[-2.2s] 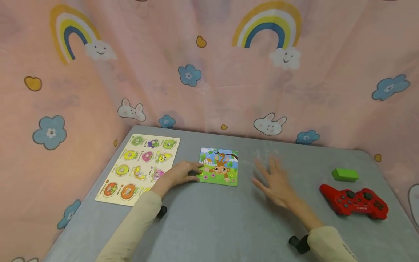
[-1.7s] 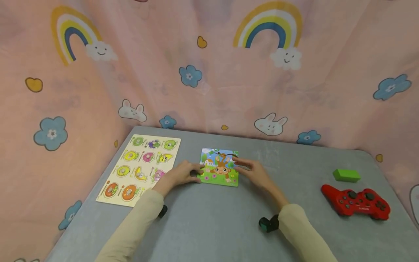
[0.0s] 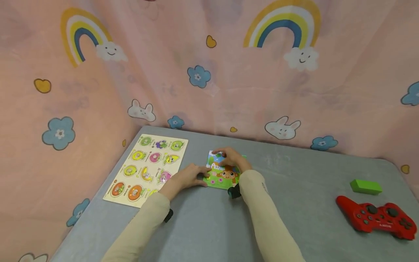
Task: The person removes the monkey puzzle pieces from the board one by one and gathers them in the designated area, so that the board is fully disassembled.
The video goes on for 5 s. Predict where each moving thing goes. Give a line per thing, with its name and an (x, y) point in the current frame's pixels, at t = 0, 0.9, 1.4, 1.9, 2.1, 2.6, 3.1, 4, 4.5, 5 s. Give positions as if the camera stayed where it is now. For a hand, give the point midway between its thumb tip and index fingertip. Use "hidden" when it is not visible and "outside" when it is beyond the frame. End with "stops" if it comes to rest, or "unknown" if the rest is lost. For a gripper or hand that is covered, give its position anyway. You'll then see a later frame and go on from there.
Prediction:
sky and tree corner puzzle piece: (215, 156) (215, 157) (215, 157) (214, 157) (215, 157) (218, 157) (228, 156) (249, 159) (258, 162) (258, 162)
right hand: (222, 159) (221, 160) (220, 160) (221, 160) (220, 160) (220, 158) (231, 155) (257, 160) (264, 161) (265, 162)

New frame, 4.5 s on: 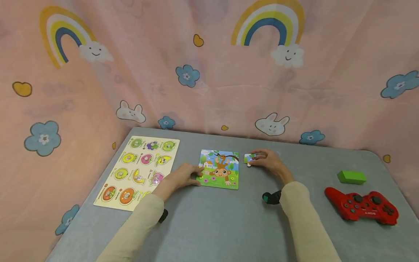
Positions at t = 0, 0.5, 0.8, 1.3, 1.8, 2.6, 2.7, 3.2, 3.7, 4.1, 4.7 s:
right hand: (256, 158) (256, 158) (257, 158) (249, 150) (236, 152) (228, 159) (228, 159) (225, 159) (225, 158) (226, 157) (227, 155)

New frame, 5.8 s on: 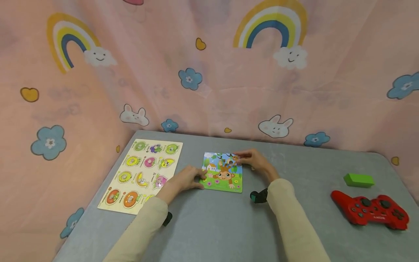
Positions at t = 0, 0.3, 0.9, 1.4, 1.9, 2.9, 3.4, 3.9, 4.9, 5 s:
branch and monkey tail puzzle piece: (230, 159) (238, 160) (252, 163) (266, 162) (269, 164) stops
right hand: (241, 157) (248, 158) (262, 160) (275, 160) (278, 160) (282, 164) (281, 161) (268, 162) (241, 164) (241, 163)

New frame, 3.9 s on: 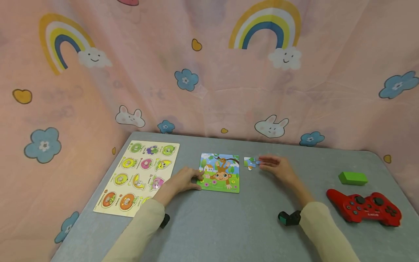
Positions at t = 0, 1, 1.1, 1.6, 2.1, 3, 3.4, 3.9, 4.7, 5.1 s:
right hand: (265, 161) (238, 164) (238, 163) (237, 163) (236, 163) (237, 166) (237, 164) (236, 165) (237, 161) (238, 157)

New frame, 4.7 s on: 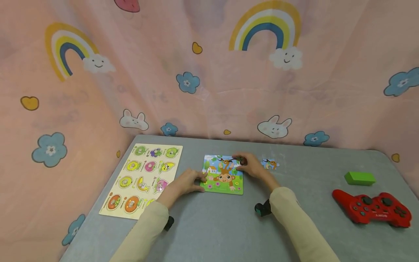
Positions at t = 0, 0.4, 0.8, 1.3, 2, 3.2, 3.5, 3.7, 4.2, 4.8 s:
curved branch corner puzzle piece: (236, 161) (236, 160) (242, 161) (254, 162) (273, 164) (288, 166) stops
right hand: (239, 162) (241, 158) (247, 160) (260, 160) (279, 161) (293, 163) stops

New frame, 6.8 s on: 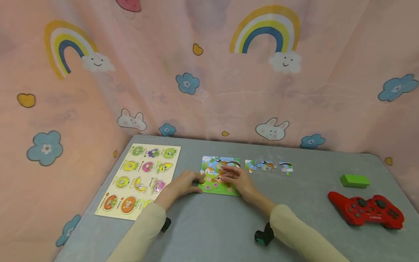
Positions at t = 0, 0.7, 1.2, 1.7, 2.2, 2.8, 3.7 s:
right hand: (228, 172) (219, 174) stops

